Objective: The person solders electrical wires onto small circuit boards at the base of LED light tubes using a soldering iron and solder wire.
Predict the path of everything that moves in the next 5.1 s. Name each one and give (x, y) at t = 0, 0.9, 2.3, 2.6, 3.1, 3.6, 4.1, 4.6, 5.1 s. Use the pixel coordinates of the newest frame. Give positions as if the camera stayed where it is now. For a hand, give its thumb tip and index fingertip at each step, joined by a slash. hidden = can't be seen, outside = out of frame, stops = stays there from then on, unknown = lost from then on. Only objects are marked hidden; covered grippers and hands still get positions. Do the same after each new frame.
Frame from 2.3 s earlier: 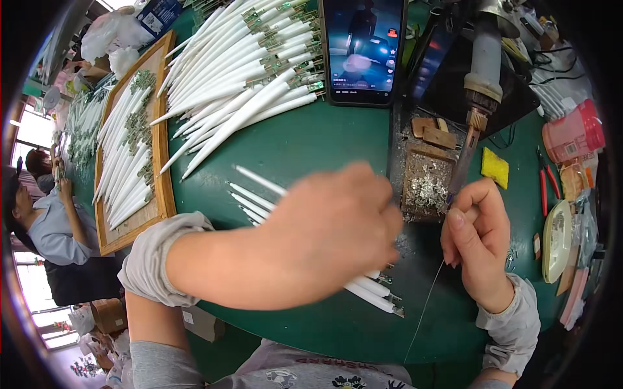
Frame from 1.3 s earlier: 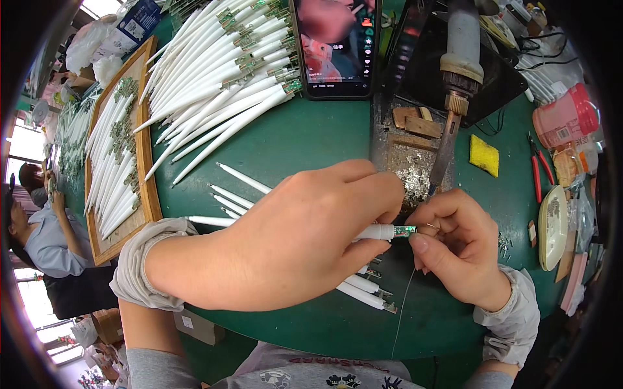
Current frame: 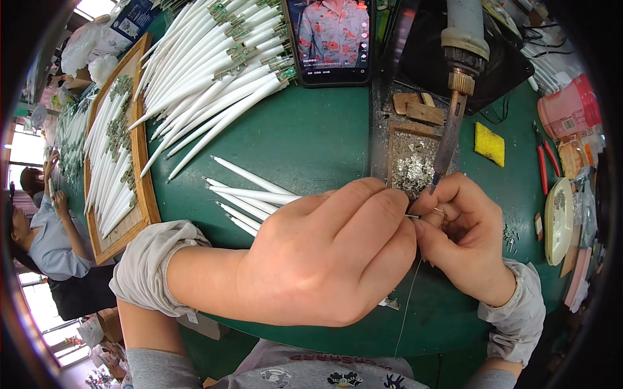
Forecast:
white LED tube with circuit board: (407, 216) (382, 222) (374, 195) (376, 198) (373, 200) (386, 186) (431, 189) (377, 206) (245, 206)
thin silver solder wire: (413, 284) (416, 290) (417, 270) (421, 272) (424, 272) (420, 269) stops
left hand: (371, 241)/(391, 217) (388, 234)/(386, 216) (399, 203)/(389, 198) (405, 205)/(396, 199) (397, 210)/(390, 203) (403, 201)/(397, 193) (404, 196)/(399, 191) (392, 221)/(387, 209) (379, 251)/(385, 232)
right hand: (410, 228)/(416, 208) (420, 227)/(425, 212) (452, 200)/(459, 193) (458, 204)/(467, 191) (458, 214)/(468, 195) (454, 208)/(464, 189) (457, 203)/(464, 186) (455, 196)/(462, 183) (447, 197)/(458, 190)

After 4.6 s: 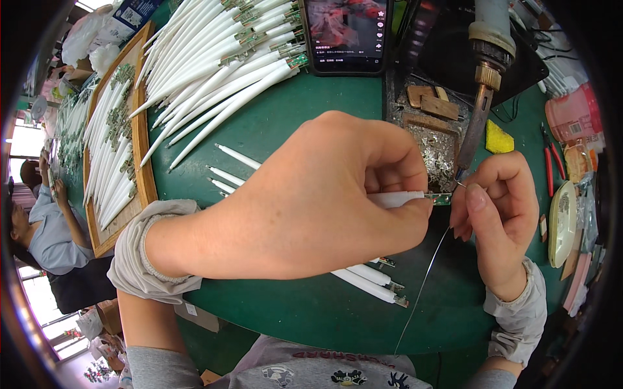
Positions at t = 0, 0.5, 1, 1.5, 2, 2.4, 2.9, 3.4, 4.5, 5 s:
white LED tube with circuit board: (392, 199) (251, 196) (312, 221) hidden hidden hidden hidden hidden hidden hidden
white LED tube with circuit board: (228, 112) (228, 112) (170, 149) (392, 219) (388, 224) (388, 227) (389, 223) (398, 212) (388, 208) (388, 188)
thin silver solder wire: (431, 263) (430, 264) (423, 266) (410, 271) (413, 275) (412, 276) (420, 274) (419, 284) (423, 275) (426, 266)
left hand: (407, 216)/(402, 203) (391, 246)/(397, 227) (268, 85)/(259, 80) (378, 231)/(397, 208) (403, 237)/(407, 216) (404, 236)/(402, 220) (401, 236)/(402, 219) (403, 225)/(409, 201) (403, 216)/(398, 211) (403, 192)/(401, 186)
right hand: (470, 192)/(477, 179) (462, 193)/(472, 186) (449, 201)/(460, 191) (431, 229)/(436, 201) (432, 234)/(439, 209) (431, 238)/(438, 208) (436, 236)/(448, 210) (436, 227)/(437, 214) (437, 219)/(447, 211) (460, 206)/(472, 188)

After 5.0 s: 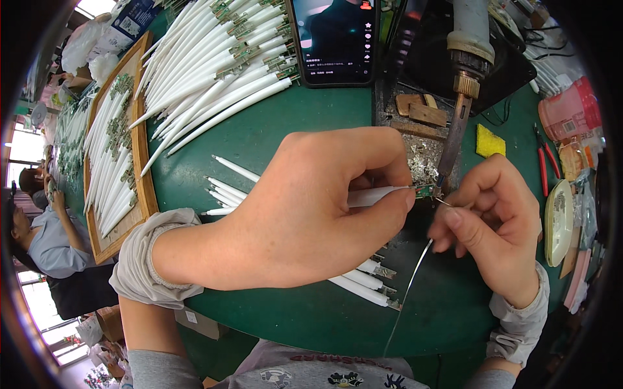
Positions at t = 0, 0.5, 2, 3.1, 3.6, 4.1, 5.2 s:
white LED tube with circuit board: (375, 196) (378, 198) (372, 197) (378, 210) (240, 200) (310, 223) hidden
white LED tube with circuit board: (229, 111) (229, 111) (229, 111) (229, 111) (229, 111) (181, 156) (374, 227)
thin silver solder wire: (416, 270) (411, 269) (406, 268) (435, 276) (431, 274) (428, 276) (403, 273)
left hand: (392, 200)/(389, 193) (400, 204)/(403, 192) (405, 202)/(399, 198) (394, 220)/(389, 210) (370, 244)/(378, 229) (275, 95)/(268, 88) (389, 240)/(390, 223)
right hand: (448, 211)/(461, 193) (456, 207)/(466, 193) (444, 211)/(452, 197) (460, 183)/(461, 181) (453, 187)/(457, 184) (446, 189)/(451, 186) (423, 233)/(429, 209)

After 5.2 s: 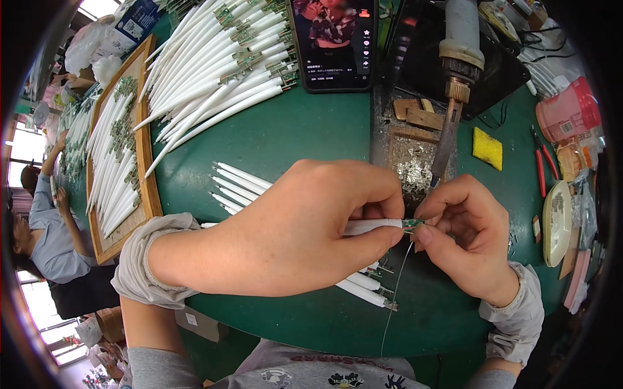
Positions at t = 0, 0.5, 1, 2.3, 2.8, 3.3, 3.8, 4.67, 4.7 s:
white LED tube with circuit board: (370, 227) (372, 212) (373, 200) (373, 200) (372, 197) (370, 204) (237, 201) hidden hidden
white LED tube with circuit board: (230, 112) (230, 112) (230, 112) (230, 112) (230, 112) (230, 112) (230, 112) (339, 158) (351, 172)
thin silver solder wire: (400, 272) (403, 274) (407, 274) (408, 271) (404, 269) (412, 261) (408, 265) stops
left hand: (386, 239)/(387, 224) (392, 225)/(387, 216) (399, 203)/(399, 196) (397, 210)/(393, 204) (403, 204)/(397, 196) (388, 214)/(384, 206) (365, 240)/(368, 229) (332, 165)/(338, 153) (340, 177)/(348, 164)
right hand: (419, 233)/(425, 210) (443, 212)/(443, 193) (446, 206)/(455, 199) (438, 210)/(446, 185) (450, 200)/(453, 191) (449, 190)/(452, 184) (443, 193)/(447, 188) (429, 204)/(438, 190) (427, 208)/(437, 190)

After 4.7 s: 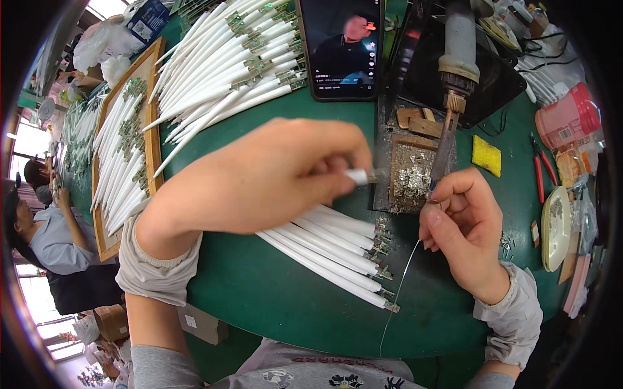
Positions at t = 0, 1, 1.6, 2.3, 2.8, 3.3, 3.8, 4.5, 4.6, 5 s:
white LED tube with circuit board: (356, 176) (377, 206) (374, 204) (374, 193) (378, 205) (378, 204) (383, 194) (380, 232) (385, 240) (383, 246)
thin silver solder wire: (407, 268) (408, 275) (413, 273) (413, 269) (411, 270) (409, 269) (407, 268) (426, 287) (424, 284) (416, 285)
left hand: (345, 182)/(353, 170) (399, 210)/(392, 209) (400, 206)/(393, 210) (398, 199)/(393, 201) (395, 211)/(388, 208) (397, 213)/(389, 208) (406, 203)/(400, 205) (386, 242)/(386, 229) (390, 250)/(392, 234) (374, 255)/(383, 238)
right hand: (427, 212)/(437, 195) (439, 216)/(452, 205) (444, 216)/(459, 203) (444, 207)/(457, 193) (452, 205)/(461, 197) unknown

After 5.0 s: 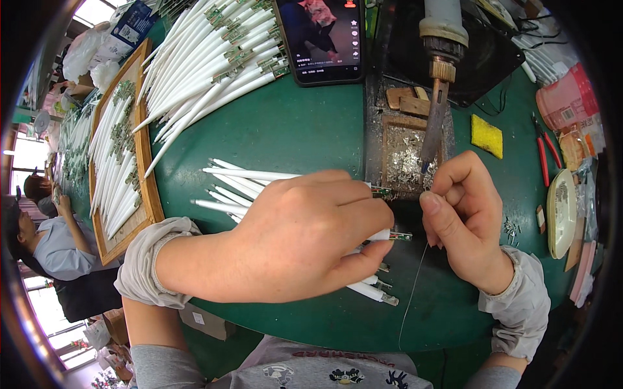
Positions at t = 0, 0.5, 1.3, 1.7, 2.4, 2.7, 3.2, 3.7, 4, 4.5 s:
white LED tube with circuit board: (378, 235) (342, 230) hidden hidden hidden hidden hidden hidden hidden hidden
bunch of white LED tubes: (243, 189) (320, 228) (162, 156) (112, 124) (107, 140) stops
thin silver solder wire: (417, 275) (414, 273) (456, 261) (473, 299) stops
yellow sponge: (487, 135) (487, 135) (487, 135) (489, 133) (486, 134) (485, 135) (498, 153) (410, 176) (418, 170) (434, 180)
white LED tube with circuit board: hidden hidden hidden (228, 101) (228, 101) (228, 101) (228, 101) (228, 101) (276, 96) (283, 102)
left hand: (369, 245)/(377, 227) (330, 273)/(339, 175) (151, 183)/(147, 151) (114, 130)/(104, 123) (95, 197)/(97, 182) (95, 181)/(98, 165) (175, 92)/(159, 56) (260, 92)/(255, 52) (260, 104)/(259, 85) (260, 121)/(265, 97)
right hand: (425, 195)/(436, 191) (421, 194)/(434, 192) (469, 192)/(480, 189) (496, 155)/(495, 139) (502, 154)/(499, 125) (499, 152)/(500, 135) (508, 175)/(516, 169) (450, 202)/(458, 187) (442, 188)/(452, 179) (455, 194)/(467, 183)

